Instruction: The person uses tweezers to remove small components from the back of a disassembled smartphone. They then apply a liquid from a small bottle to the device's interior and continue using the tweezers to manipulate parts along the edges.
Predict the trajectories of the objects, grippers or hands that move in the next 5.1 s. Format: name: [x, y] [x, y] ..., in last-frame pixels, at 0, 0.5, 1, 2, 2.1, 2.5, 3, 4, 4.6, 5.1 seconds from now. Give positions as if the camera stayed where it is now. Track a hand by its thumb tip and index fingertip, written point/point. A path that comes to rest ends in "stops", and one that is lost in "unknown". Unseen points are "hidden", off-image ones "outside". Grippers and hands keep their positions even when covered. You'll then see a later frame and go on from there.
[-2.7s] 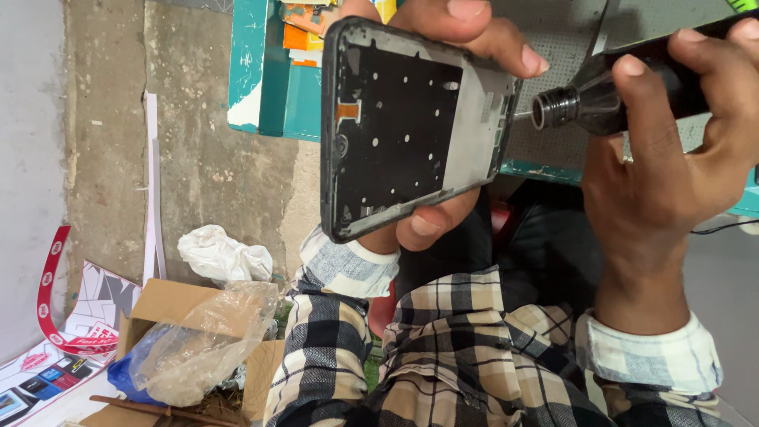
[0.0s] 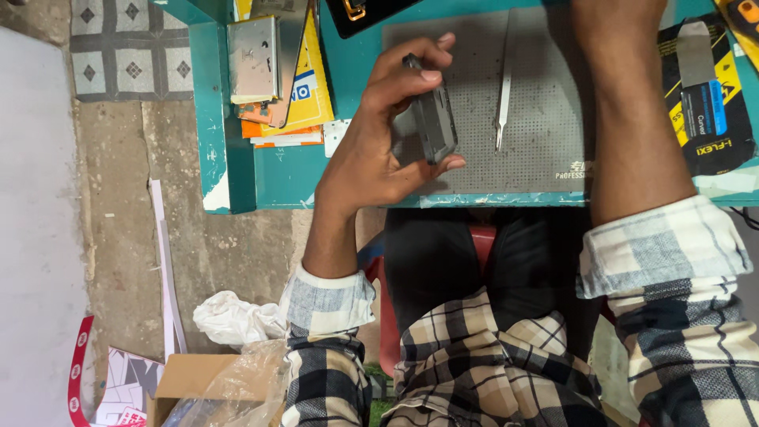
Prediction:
metal tweezers: [505, 81] [505, 81] [546, 82] [508, 68] [509, 69] [502, 73] [515, 96] [520, 111] [526, 117] [529, 114]
left hand: [467, 166]/[435, 84] [462, 169]/[439, 78] [461, 173]/[439, 82] [458, 169]/[436, 78] [461, 169]/[441, 75] [466, 165]/[454, 69] [460, 166]/[443, 75] stops

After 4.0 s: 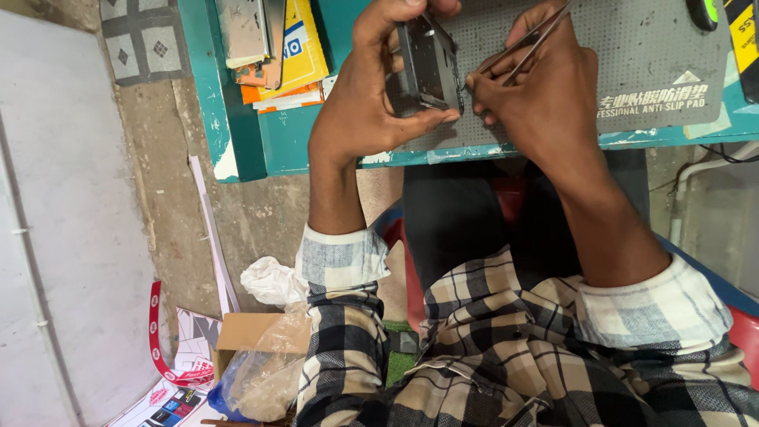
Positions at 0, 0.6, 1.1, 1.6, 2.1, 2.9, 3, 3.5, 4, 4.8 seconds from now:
metal tweezers: [525, 46] [531, 53] [531, 48] [531, 49] [534, 51] [534, 51] [532, 53] [535, 58] stops
left hand: [459, 122]/[410, 20] [456, 117]/[409, 20] [457, 117]/[411, 19] [457, 116]/[411, 16] [457, 117]/[411, 21] [453, 118]/[407, 20] [454, 119]/[406, 22] [453, 120]/[406, 22] [447, 122]/[400, 20] [443, 122]/[399, 20]
right hand: [474, 67]/[516, 38] [474, 76]/[515, 53] [477, 65]/[520, 46] [477, 69]/[518, 52] [480, 67]/[517, 47] [478, 63]/[518, 47] [479, 63]/[515, 48] [481, 78]/[515, 60] stops

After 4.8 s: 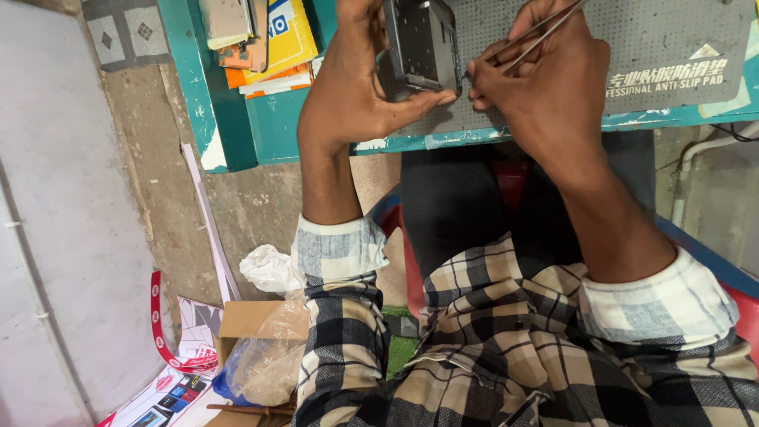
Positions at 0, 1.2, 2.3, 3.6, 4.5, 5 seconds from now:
metal tweezers: [534, 37] [528, 22] [528, 30] [513, 22] [529, 3] outside
left hand: [439, 105]/outside [447, 101]/outside [454, 107]/[408, 12] [450, 103]/outside [453, 101]/outside [453, 102]/outside
right hand: [479, 53]/[514, 32] [473, 40]/[509, 17] [469, 65]/[504, 42] [464, 40]/[497, 19] [461, 35]/[496, 10] [461, 19]/outside

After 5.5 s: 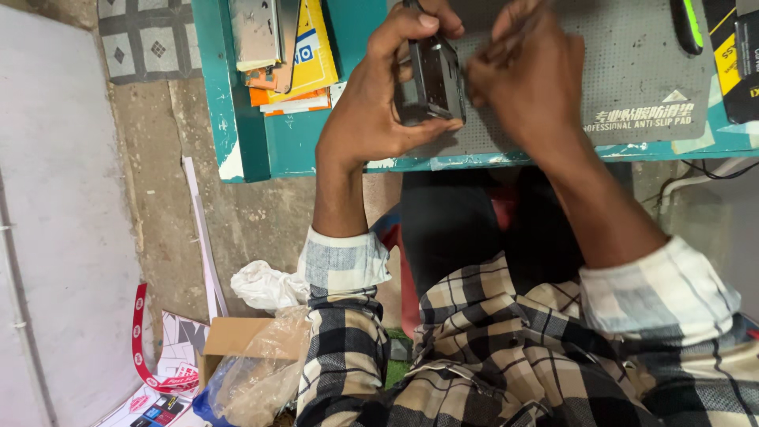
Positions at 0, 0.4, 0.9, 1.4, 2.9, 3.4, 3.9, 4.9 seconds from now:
disassembled smartphone frame: [435, 71] [437, 70] [430, 71] [431, 71] [433, 76] [438, 88] [431, 83] [358, 70]
metal tweezers: [512, 38] [515, 37] [511, 87] [512, 69] [525, 55] [551, 59] [557, 58] [532, 26]
left hand: [463, 129]/[427, 35] [463, 129]/[426, 36] [461, 130]/[423, 34] [460, 130]/[423, 36] [463, 135]/[434, 50] [461, 135]/[442, 68] [462, 134]/[433, 62] [376, 121]/outside
right hand: [472, 56]/[500, 42] [473, 55]/[502, 41] [472, 85]/[501, 69] [470, 76]/[499, 62] [475, 97]/[496, 76] [497, 84]/[525, 58] [507, 85]/[541, 48] outside

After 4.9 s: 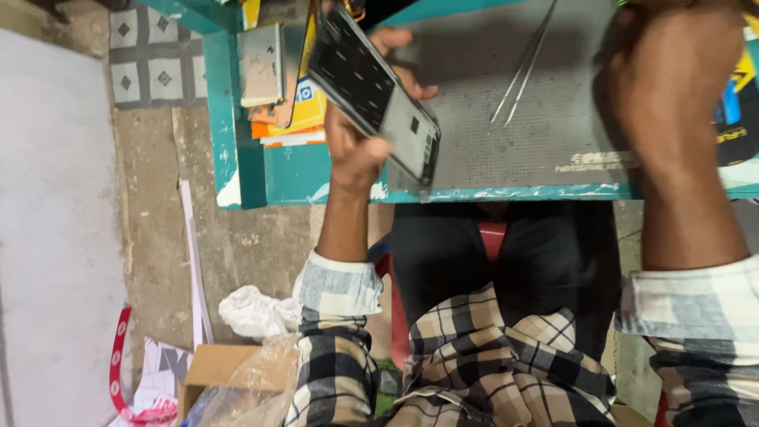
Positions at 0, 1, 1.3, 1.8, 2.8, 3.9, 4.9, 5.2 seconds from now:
disassembled smartphone frame: [374, 97] [392, 130] [388, 131] [395, 130] [364, 137] [335, 123] [438, 105] [440, 96]
metal tweezers: [525, 65] [525, 65] [525, 65] [525, 65] [525, 65] [525, 65] [571, 54] [567, 55]
green and black brush: hidden [499, 168] [496, 174] [517, 163] [540, 163] [577, 130] hidden hidden
left hand: [388, 142]/[367, 28] [339, 135]/[417, 106] [339, 132]/[412, 108] [334, 137]/[414, 105] [313, 156]/[388, 102] [330, 175]/[371, 91] [467, 150]/[414, 54] [469, 144]/[426, 50]
right hand: [642, 51]/[641, 30] [469, 163]/[459, 169] [466, 167]/[444, 175] [488, 157]/[473, 162] [510, 161]/[493, 159] [544, 130]/[518, 126] [577, 54]/[567, 55] [551, 76]/[565, 40]

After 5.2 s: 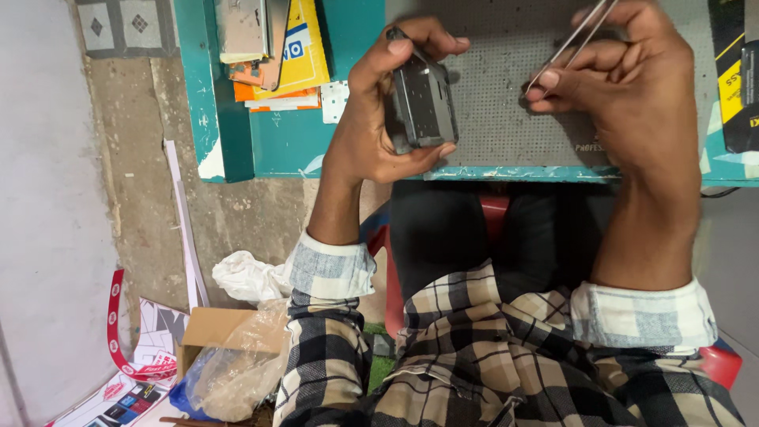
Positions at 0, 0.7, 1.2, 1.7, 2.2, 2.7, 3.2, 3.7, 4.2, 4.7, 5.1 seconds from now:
disassembled smartphone frame: [423, 95] [427, 91] [438, 83] [435, 81] [437, 82] [436, 86] [437, 87] [433, 89] [430, 92] stops
metal tweezers: [574, 43] [520, 40] [508, 32] [502, 37] [501, 41] [509, 54] [511, 54] [518, 76] [521, 101] [517, 86] [531, 96]
left hand: [458, 144]/[405, 49] [453, 145]/[403, 46] [460, 143]/[426, 40] [457, 141]/[420, 36] [460, 140]/[421, 37] [461, 141]/[423, 40] [461, 146]/[424, 44] [460, 152]/[420, 50] [456, 154]/[413, 57] [459, 153]/[417, 52] [457, 155]/[414, 59]
right hand: [553, 63]/[573, 21] [488, 61]/[522, 27] [478, 41]/[497, 52] [469, 43]/[485, 52] [470, 43]/[481, 54] [469, 67]/[504, 39] [469, 69]/[510, 48] [474, 87]/[516, 64] [470, 105]/[511, 82] [472, 96]/[519, 72] [469, 119]/[515, 94]

